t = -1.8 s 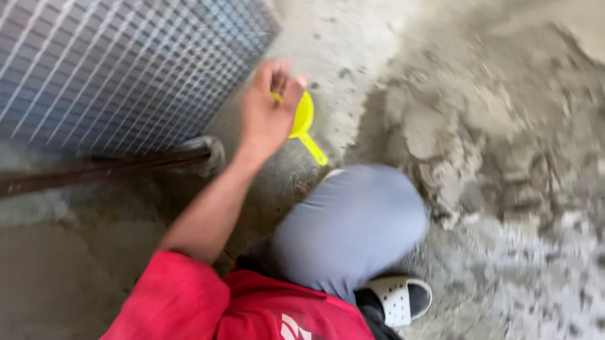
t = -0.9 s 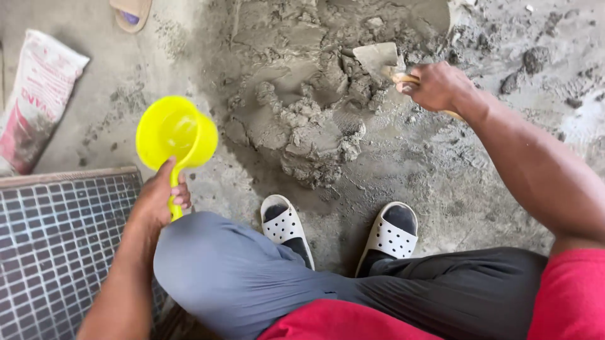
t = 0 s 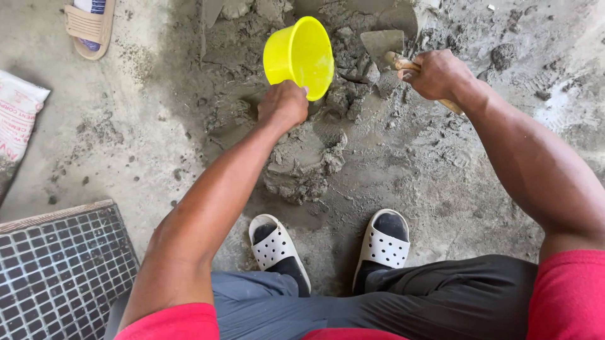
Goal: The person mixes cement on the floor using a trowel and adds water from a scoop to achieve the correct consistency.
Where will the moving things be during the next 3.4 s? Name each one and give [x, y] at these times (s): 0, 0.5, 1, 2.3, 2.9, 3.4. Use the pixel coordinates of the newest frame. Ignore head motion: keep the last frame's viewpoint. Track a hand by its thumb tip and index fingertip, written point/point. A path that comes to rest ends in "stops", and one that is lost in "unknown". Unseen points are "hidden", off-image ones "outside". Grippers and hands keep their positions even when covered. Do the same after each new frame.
yellow plastic water scoop: [298, 61] [270, 71] [199, 114] [177, 100] [181, 97] [185, 96]
wooden-handled trowel: [402, 63] [451, 69] [348, 71] [361, 85] [341, 121] [334, 85]
wet cement mix pile: [312, 109] [312, 109] [293, 98] [274, 89] [258, 90] [240, 86]
left hand: [301, 92]/[293, 104] [268, 95]/[270, 121] [201, 139]/[205, 161] [180, 138]/[186, 165] [183, 134]/[189, 160] [183, 133]/[192, 166]
right hand: [408, 74]/[415, 84] [452, 79]/[462, 100] [361, 81]/[365, 75] [369, 81]/[366, 84] [345, 118]/[348, 130] [336, 75]/[334, 95]

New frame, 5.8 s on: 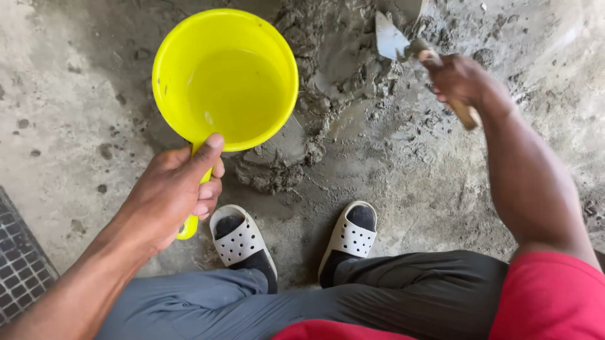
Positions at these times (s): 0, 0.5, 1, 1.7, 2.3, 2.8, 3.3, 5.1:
yellow plastic water scoop: [224, 83] [221, 81] [216, 89] [221, 76] [220, 83] [216, 81] [212, 91] [212, 70]
wooden-handled trowel: [423, 59] [405, 122] [392, 122] [387, 125] [413, 115] [396, 97] [391, 143] [397, 64]
wet cement mix pile: [326, 85] [332, 85] [328, 95] [329, 91] [335, 94] [333, 94] [320, 99] [335, 92]
left hand: [219, 142]/[218, 176] [216, 139]/[216, 174] [212, 141]/[213, 175] [213, 132]/[214, 165] [209, 136]/[210, 171] [208, 135]/[210, 169] [205, 133]/[207, 171] [208, 126]/[211, 161]
right hand: [430, 79]/[433, 78] [415, 129]/[425, 141] [394, 129]/[396, 143] [382, 131]/[408, 133] [421, 119]/[434, 118] [393, 97]/[407, 91] [397, 148]/[417, 158] [408, 81]/[413, 73]

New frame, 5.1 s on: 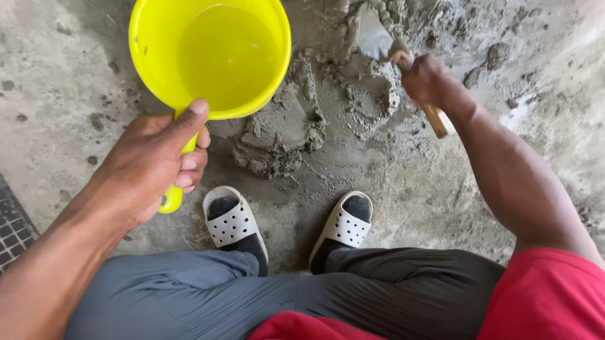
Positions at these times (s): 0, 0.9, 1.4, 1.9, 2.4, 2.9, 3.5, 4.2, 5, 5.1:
yellow plastic water scoop: [209, 55] [219, 75] [216, 71] [216, 69] [216, 69] [216, 67] [229, 63] [210, 66] [193, 88] [185, 91]
wooden-handled trowel: [401, 60] [394, 86] [407, 72] [431, 95] [386, 63] [451, 128] [399, 116] [443, 141] [373, 112] [360, 90]
wet cement mix pile: [336, 85] [324, 95] [327, 85] [343, 83] [344, 87] [343, 83] [338, 87] [344, 90] [306, 96] [306, 98]
left hand: [203, 113]/[204, 149] [211, 122]/[211, 157] [212, 125]/[212, 159] [211, 123]/[212, 159] [211, 123]/[209, 157] [209, 123]/[208, 157] [217, 123]/[215, 159] [201, 124]/[202, 159] [193, 132]/[196, 167] [191, 128]/[195, 163]
right hand: [410, 78]/[416, 70] [413, 89]/[410, 92] [430, 81]/[413, 78] [438, 98]/[435, 104] [391, 74]/[388, 56] [446, 132]/[441, 135] [397, 127]/[399, 145] [440, 150]/[435, 164] [381, 126]/[383, 145] [362, 97]/[379, 122]

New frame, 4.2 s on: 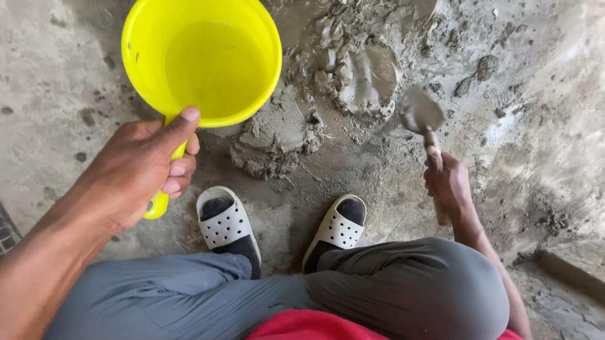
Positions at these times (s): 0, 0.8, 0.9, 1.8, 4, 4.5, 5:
yellow plastic water scoop: [201, 60] [183, 82] [175, 85] [184, 87] [204, 68] [199, 67] [193, 67]
wooden-handled trowel: [430, 144] [363, 114] [351, 91] [335, 100] [430, 80] [413, 97] [436, 80]
wet cement mix pile: [336, 90] [298, 94] [297, 96] [293, 101] [330, 95] [321, 92] [326, 89]
left hand: [191, 119]/[191, 155] [182, 127]/[184, 162] [179, 123]/[184, 158] [182, 128]/[187, 167] [200, 132]/[197, 173] [194, 126]/[192, 167] [188, 128]/[186, 166]
right hand: [427, 153]/[422, 166] [370, 128]/[372, 146] [352, 98]/[369, 124] [334, 95]/[335, 116] [428, 46]/[412, 54] [421, 108]/[427, 117] [463, 105]/[458, 97]

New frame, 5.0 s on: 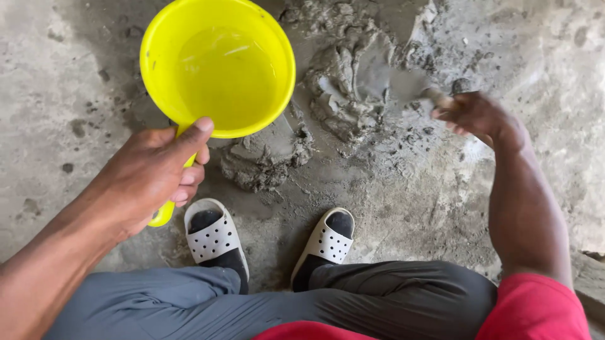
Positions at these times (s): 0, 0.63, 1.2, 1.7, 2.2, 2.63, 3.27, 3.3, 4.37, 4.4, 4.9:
yellow plastic water scoop: [216, 70] [226, 67] [232, 73] [231, 74] [233, 80] [233, 81] [231, 83] [232, 85] [237, 82] stops
wooden-handled trowel: [433, 96] [400, 100] [398, 107] [396, 78] [407, 77] [413, 114] [397, 103] [402, 104] [332, 147] [329, 142] [412, 114]
wet cement mix pile: [331, 99] [333, 100] [345, 113] [345, 112] [353, 108] [353, 112] [359, 110] [359, 109] [350, 111] [351, 109] [394, 99]
left hand: [207, 128]/[202, 165] [213, 126]/[209, 162] [217, 127]/[211, 161] [214, 127]/[209, 161] [214, 130]/[210, 165] [216, 136]/[211, 173] [212, 136]/[210, 171] [213, 137]/[210, 172] [218, 132]/[216, 167] stops
right hand: [458, 121]/[453, 114] [407, 100]/[420, 100] [397, 106]/[411, 105] [408, 99]/[408, 90] [427, 71]/[415, 75] [426, 123]/[419, 112] [404, 107]/[409, 118] [411, 110]/[416, 121] [347, 151]/[338, 159] [342, 148]/[336, 155] [413, 112]/[405, 121]

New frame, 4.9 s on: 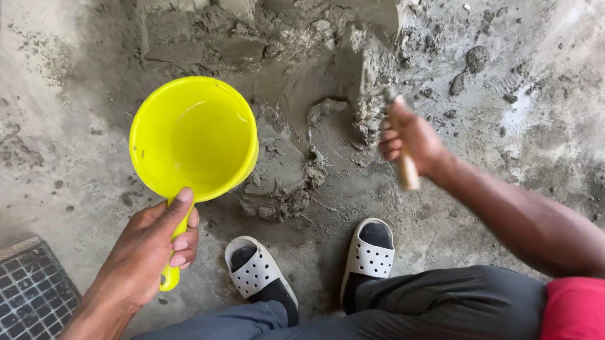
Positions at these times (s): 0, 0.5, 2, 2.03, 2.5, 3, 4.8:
yellow plastic water scoop: [194, 143] [198, 139] [198, 142] [198, 142] [192, 141] [183, 142] [178, 150]
wooden-handled trowel: [392, 109] [420, 113] [434, 138] [433, 142] [334, 141] [393, 135] [327, 103]
wet cement mix pile: [336, 118] [338, 120] [324, 127] [324, 127] [316, 136] [303, 140] [295, 142]
left hand: [187, 194]/[194, 225] [188, 196]/[193, 227] [191, 195]/[194, 225] [191, 195]/[194, 225] [186, 193]/[192, 224] [179, 196]/[184, 226] [174, 203]/[182, 232]
right hand: [393, 106]/[387, 118] [439, 127]/[446, 128] [425, 150]/[434, 164] [424, 154]/[430, 167] [348, 160]/[351, 164] [391, 159]/[396, 163] [339, 108]/[342, 117]

